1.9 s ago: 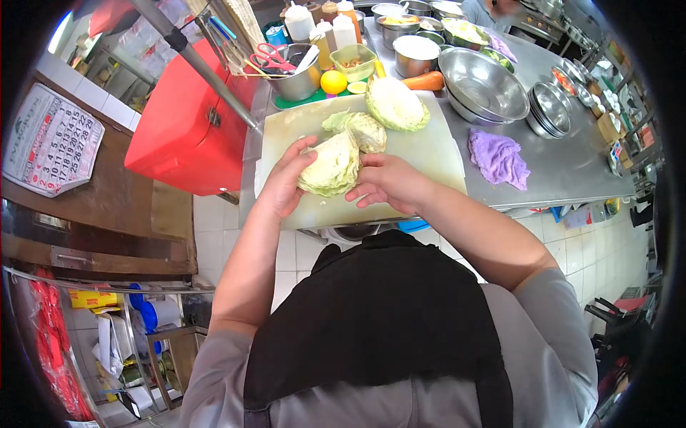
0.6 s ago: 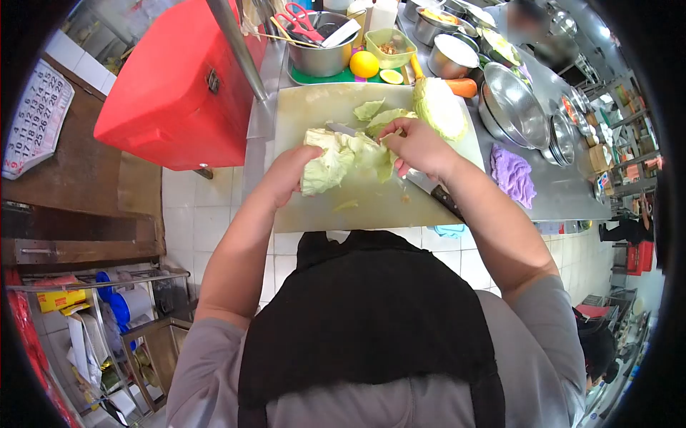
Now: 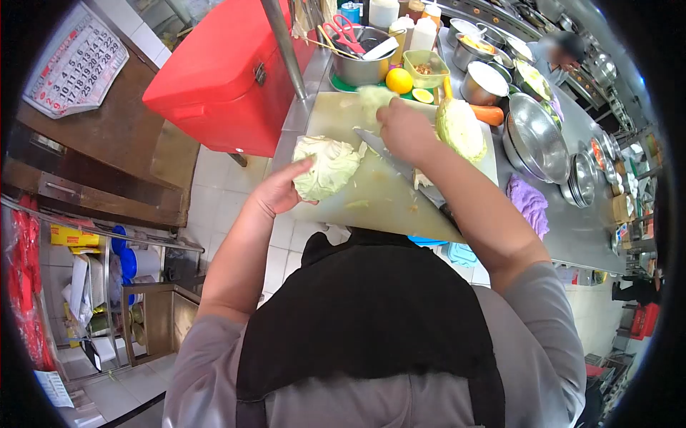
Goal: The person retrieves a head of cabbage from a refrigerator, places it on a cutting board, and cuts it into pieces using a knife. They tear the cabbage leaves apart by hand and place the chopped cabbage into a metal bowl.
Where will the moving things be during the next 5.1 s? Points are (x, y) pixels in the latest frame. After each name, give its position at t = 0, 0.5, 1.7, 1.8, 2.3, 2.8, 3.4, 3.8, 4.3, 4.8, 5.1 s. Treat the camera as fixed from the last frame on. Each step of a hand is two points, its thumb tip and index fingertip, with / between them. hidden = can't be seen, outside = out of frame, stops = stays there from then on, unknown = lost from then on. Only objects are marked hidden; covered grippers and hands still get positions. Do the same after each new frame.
large black-handled knife: (405, 171) (412, 167) (386, 173) (366, 167) (361, 156) (378, 151) (435, 193) (412, 213) (394, 206) (435, 196) (425, 193)
pale green cabbage wedge: (326, 168) (342, 175) (333, 171) (339, 174) (355, 185) (315, 160) (350, 108) stops
pale green cabbage wedge: (420, 145) (420, 145) (420, 145) (420, 145) (420, 145) (420, 145) (420, 145) (420, 145) (423, 149) (396, 144) (355, 177)
loose cabbage leaves: (374, 104) (374, 134) stops
left hand: (306, 159)/(328, 160) (336, 183)/(344, 163) (328, 169)/(333, 163) (334, 169)/(339, 166) (349, 183)/(349, 179) (304, 159)/(309, 143) (350, 102)/(345, 102) (370, 86)/(360, 59) (414, 155)/(431, 129) (399, 144)/(385, 117) (367, 166)/(357, 170)
right hand: (389, 129)/(384, 121) (450, 216)/(447, 196) (412, 212)/(404, 190) (409, 213)/(398, 190) (394, 196)/(389, 178) (413, 202)/(405, 182) (467, 262)/(463, 243) (452, 270)/(445, 249) (422, 239)/(415, 224) (464, 246)/(463, 231) (452, 251)/(451, 235)

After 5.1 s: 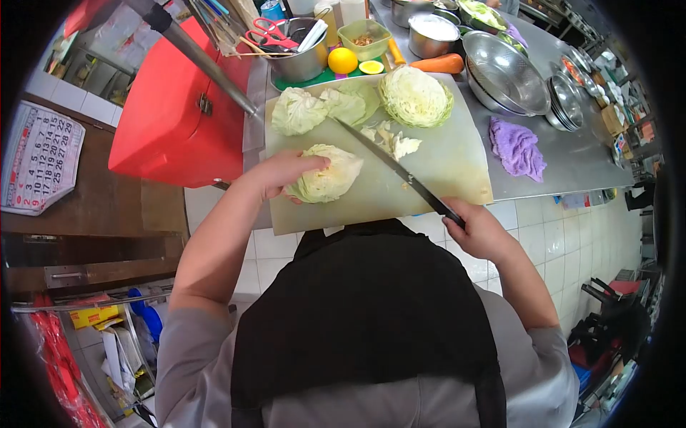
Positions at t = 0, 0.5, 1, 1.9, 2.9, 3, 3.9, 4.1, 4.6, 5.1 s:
large black-handled knife: (399, 171) (382, 170) (384, 194) (350, 176) hidden hidden (340, 163) (340, 163) (340, 163) (393, 168)
pale green cabbage wedge: (326, 174) (338, 167) (321, 180) (321, 182) (360, 140) (365, 141) (382, 145) (386, 147) (337, 152) (293, 166)
left hand: (329, 163)/(324, 168) (339, 180)/(323, 141) (318, 179)/(301, 178) (322, 177)/(301, 175) (330, 115)/(348, 140) (338, 118)/(350, 140) (342, 114)/(331, 114) (347, 97)/(325, 81) (315, 133)/(338, 130) (281, 162)/(293, 155)
right hand: (446, 223)/(441, 206) (430, 213)/(423, 197) (455, 233)/(439, 212) (398, 202)/(396, 196) (362, 164)/(362, 117) (370, 158)/(371, 125) (387, 158)/(394, 126) (392, 158)/(395, 127) (396, 160)/(399, 145) (454, 210)/(445, 190)

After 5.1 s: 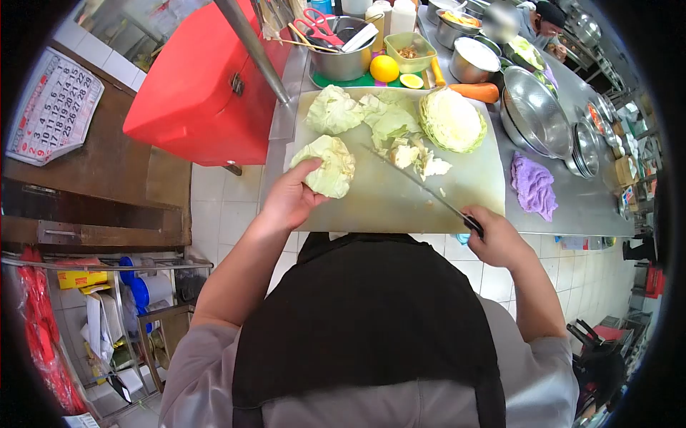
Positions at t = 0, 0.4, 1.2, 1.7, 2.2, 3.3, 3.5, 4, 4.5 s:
large black-handled knife: (422, 186) (375, 189) (357, 178) (381, 150) (364, 190) (365, 196) (391, 196) (377, 200) (414, 219)
pale green cabbage wedge: (326, 166) (351, 178) (359, 181) (360, 194) (367, 201) (262, 153) (251, 148) (268, 141) (286, 140)
left hand: (317, 160)/(327, 154) (341, 176)/(339, 173) (353, 179)/(349, 182) (349, 195)/(351, 194) (357, 196)/(363, 207) (233, 159)/(261, 155) (223, 158)/(251, 155) (255, 147)/(270, 146) (272, 145)/(282, 138)
right hand: (472, 236)/(467, 215) (433, 233)/(419, 206) (426, 220)/(411, 197) (432, 203)/(424, 179) (426, 229)/(410, 203) (399, 223)/(397, 223) (424, 233)/(418, 230) (413, 241)/(405, 229) (456, 264)/(451, 253)

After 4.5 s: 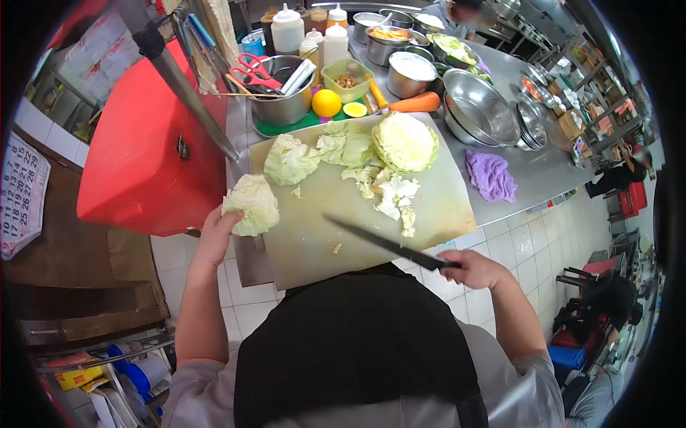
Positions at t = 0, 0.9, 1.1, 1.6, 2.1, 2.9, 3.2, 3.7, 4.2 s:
large black-handled knife: (392, 246) (411, 248) (429, 214) (438, 219) (425, 206) (439, 196) (442, 190) (450, 197) (455, 198)
pale green cabbage wedge: (252, 204) (301, 203) stops
large green cabbage piece: (405, 142) (405, 142) (405, 142) (420, 155) (427, 149) (394, 208) (407, 222) (404, 200) (411, 195)
cabbage core trimmings: (390, 194) (390, 194) (391, 185) (419, 164) stops
left hand: (237, 211)/(245, 201) (260, 171)/(256, 157) (334, 157)/(319, 136) (430, 149)/(393, 124) (434, 144)/(390, 109) (387, 243)/(394, 224) (417, 256)/(409, 220) (414, 218)/(399, 180) (416, 208)/(401, 177)
right hand: (444, 274)/(436, 266) (464, 267)/(460, 262) (476, 239)/(471, 236) (474, 224)/(463, 219) (466, 215)/(455, 207) (476, 220)/(477, 222) (481, 231)/(478, 227) (483, 239)/(480, 235) (486, 239)/(483, 236)

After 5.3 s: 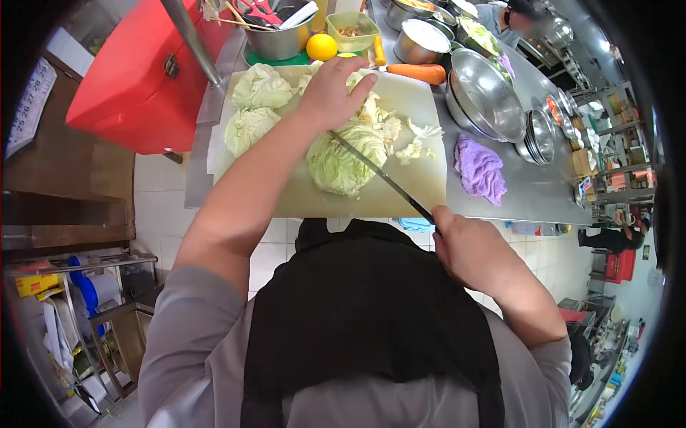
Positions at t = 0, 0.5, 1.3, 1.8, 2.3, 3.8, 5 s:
large black-handled knife: (382, 174) (363, 162) (380, 175) (411, 151) (417, 161) (408, 170) (467, 222)
large green cabbage piece: (346, 158) (346, 158) (346, 158) (348, 173) (339, 155) (345, 162) (415, 126)
green cabbage quarter: hidden hidden (365, 143) (393, 122) stops
left hand: (371, 79)/(363, 64) (358, 78)/(353, 69) (327, 128)/(290, 128) (346, 147)/(324, 148) (332, 160)/(307, 122) (354, 169)/(320, 142) (364, 121)/(364, 129)
right hand: (441, 238)/(446, 228) (436, 233)/(436, 224) (417, 214)/(420, 208) (430, 189)/(432, 180) (431, 207)/(432, 198) (402, 195)/(400, 192) (420, 145)/(404, 107)

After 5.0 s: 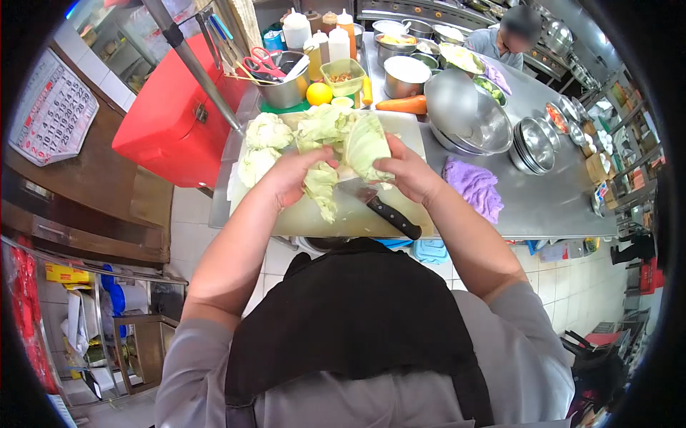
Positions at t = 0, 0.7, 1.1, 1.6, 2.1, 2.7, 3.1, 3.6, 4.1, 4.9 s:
large black-handled knife: (366, 197) (366, 197) (366, 197) (354, 180) (361, 178) (357, 181) (346, 173) (368, 172) (339, 176) (346, 178)
large green cabbage piece: (367, 148) (352, 180) (328, 198) (271, 178) (319, 201) (330, 205) (326, 203) (318, 202) (328, 208) (328, 206)
left hand: (329, 150)/(334, 157) (340, 154)/(345, 155) (320, 186)/(330, 194) (257, 169)/(272, 176) (312, 184)/(325, 201) (319, 185)/(335, 204) (314, 189)/(329, 202) (307, 196)/(322, 195) (326, 215)/(319, 198) (322, 217)/(325, 195)
right hand: (375, 163)/(367, 135) (362, 164)/(353, 172) (350, 173)/(354, 181) (394, 216)/(387, 203) (406, 234)/(399, 211) (398, 226)/(389, 204) (388, 225)/(374, 203) (401, 224)/(392, 203) (384, 227)/(366, 202) (390, 231)/(371, 205)

